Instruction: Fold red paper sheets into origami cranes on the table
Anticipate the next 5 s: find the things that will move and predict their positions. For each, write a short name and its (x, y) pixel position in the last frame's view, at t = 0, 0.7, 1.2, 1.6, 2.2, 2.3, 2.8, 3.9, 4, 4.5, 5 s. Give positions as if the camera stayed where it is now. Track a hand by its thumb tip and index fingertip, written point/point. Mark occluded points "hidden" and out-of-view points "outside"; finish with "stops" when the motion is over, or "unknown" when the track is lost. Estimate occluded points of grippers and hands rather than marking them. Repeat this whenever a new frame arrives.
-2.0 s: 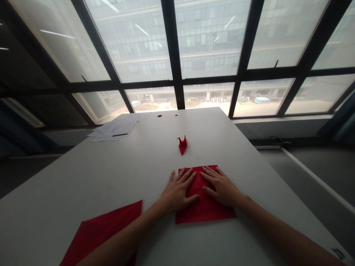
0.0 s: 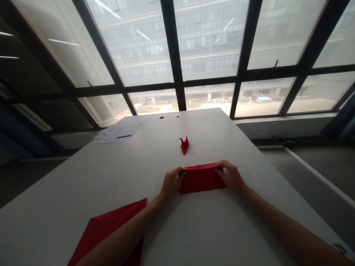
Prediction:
left hand: (186, 172)/(188, 172) (194, 184)/(200, 172) (199, 193)/(200, 171) (200, 194)/(199, 171) (196, 184)/(196, 170) (194, 181)/(197, 172) (193, 181)/(198, 177) (193, 182)/(194, 168) (193, 181)/(194, 170) (189, 177)/(192, 174) (187, 173)/(190, 174)
right hand: (217, 168)/(215, 169) (218, 168)/(214, 158) (204, 189)/(200, 172) (203, 189)/(204, 169) (208, 180)/(207, 167) (212, 176)/(209, 169) (212, 175)/(210, 175) (218, 169)/(215, 170) (217, 170)/(214, 170) (215, 171)/(213, 170) (216, 170)/(214, 173)

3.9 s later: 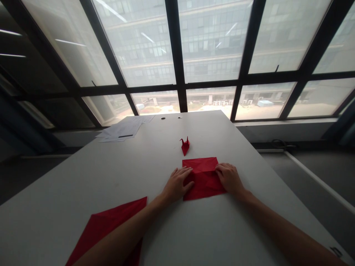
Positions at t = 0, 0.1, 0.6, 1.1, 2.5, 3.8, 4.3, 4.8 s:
red origami paper sheet: (202, 177) (203, 177) (201, 180) (200, 179) (200, 181) (201, 178) (214, 183) (219, 202)
left hand: (193, 183)/(194, 169) (193, 182)/(194, 171) (189, 177)/(192, 175) (187, 174)/(190, 174) (196, 184)/(197, 171) (172, 164)/(184, 164) (169, 163)/(176, 160) (200, 196)/(209, 188)
right hand: (217, 170)/(214, 171) (217, 171)/(214, 172) (215, 172)/(212, 171) (216, 171)/(214, 174) (205, 184)/(202, 171) (212, 173)/(208, 176) (232, 191)/(226, 191) (232, 208)/(230, 211)

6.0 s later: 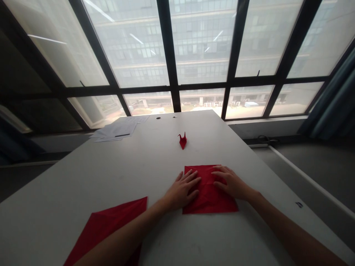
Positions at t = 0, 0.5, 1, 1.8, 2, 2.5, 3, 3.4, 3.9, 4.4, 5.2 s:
left hand: (199, 194)/(204, 179) (199, 194)/(204, 179) (199, 194)/(203, 180) (197, 188)/(198, 187) (196, 187)/(196, 189) (193, 182)/(195, 185) (195, 183)/(200, 178) (197, 188)/(200, 179) (196, 184)/(198, 182) (194, 181)/(194, 183) (196, 185)/(197, 186)
right hand: (215, 185)/(211, 176) (216, 192)/(210, 176) (218, 191)/(212, 175) (217, 184)/(215, 184) (218, 181)/(217, 184) (222, 173)/(220, 172) (218, 187)/(213, 180) (215, 186)/(212, 181) (215, 185)/(213, 184) (216, 182)/(215, 185) (214, 180)/(213, 183)

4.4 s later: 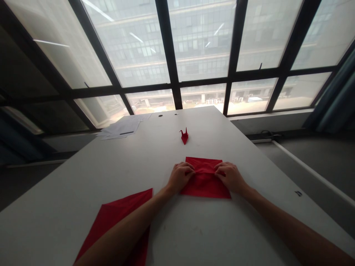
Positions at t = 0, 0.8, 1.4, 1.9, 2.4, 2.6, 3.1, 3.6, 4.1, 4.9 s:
red origami paper sheet: (205, 177) (206, 179) (206, 173) (203, 165) (203, 166) (202, 166) (205, 174) (205, 180) stops
left hand: (195, 172)/(195, 174) (197, 176)/(198, 177) (196, 173)/(197, 175) (192, 169)/(195, 170) (191, 165)/(192, 167) (191, 165)/(191, 166) (197, 172)/(197, 173) (197, 171)/(197, 169) (202, 183)/(210, 174) (206, 189)/(208, 170)
right hand: (216, 174)/(215, 176) (214, 171)/(213, 173) (218, 163)/(220, 154) (212, 171)/(212, 170) (214, 169)/(214, 161) (216, 166)/(217, 157) (210, 176)/(210, 162) (213, 175)/(210, 171) (213, 175)/(211, 171) (211, 184)/(205, 170)

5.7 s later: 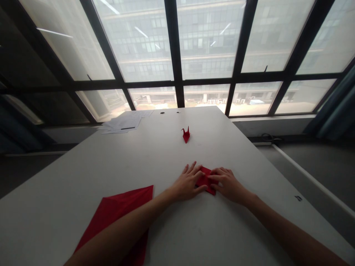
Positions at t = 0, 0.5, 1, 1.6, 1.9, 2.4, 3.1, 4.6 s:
right hand: (212, 184)/(206, 178) (218, 174)/(212, 166) (219, 174)/(219, 164) (222, 186)/(215, 167) (219, 172)/(215, 162) (223, 180)/(214, 171) (224, 173)/(214, 171) (219, 178)/(214, 174)

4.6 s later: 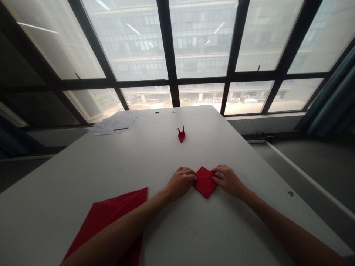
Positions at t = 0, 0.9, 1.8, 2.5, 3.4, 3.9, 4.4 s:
left hand: (194, 180)/(201, 183) (196, 179)/(199, 175) (203, 189)/(209, 184) (203, 200)/(206, 182) (203, 192)/(203, 186) (197, 181)/(204, 172) (195, 184)/(204, 183)
right hand: (214, 177)/(210, 174) (221, 171)/(213, 173) (212, 181)/(208, 181) (215, 176)/(208, 176) (212, 186)/(211, 183) (213, 179)/(212, 180) (221, 178)/(219, 180)

